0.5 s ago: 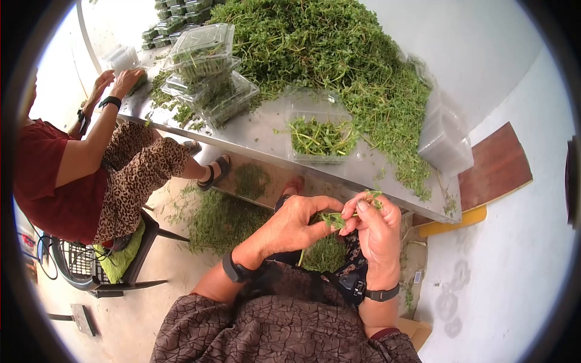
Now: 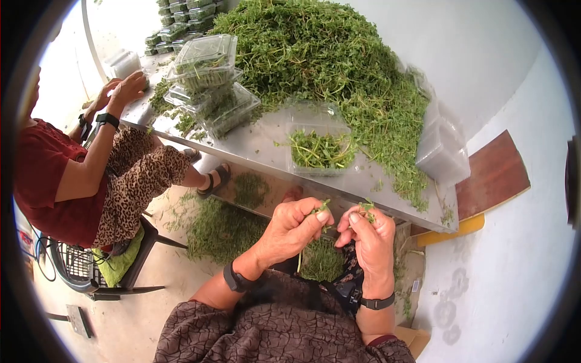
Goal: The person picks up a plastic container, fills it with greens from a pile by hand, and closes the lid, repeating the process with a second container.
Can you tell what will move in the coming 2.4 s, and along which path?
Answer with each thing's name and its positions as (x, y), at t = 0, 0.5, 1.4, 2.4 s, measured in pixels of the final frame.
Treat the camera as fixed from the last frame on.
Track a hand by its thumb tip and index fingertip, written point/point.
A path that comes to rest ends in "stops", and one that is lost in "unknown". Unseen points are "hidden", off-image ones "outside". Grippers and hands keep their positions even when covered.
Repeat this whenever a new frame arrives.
leafy green sprig: (322, 210) (266, 113) hidden hidden
small bunch of green sprigs: (367, 211) (392, 198) hidden hidden
left hand: (327, 215)/(330, 222) (269, 116)/(286, 116) (292, 155)/(289, 137) (316, 163)/(311, 152)
right hand: (353, 214)/(343, 217) (379, 194)/(369, 194) (349, 157)/(348, 131) (328, 160)/(336, 153)

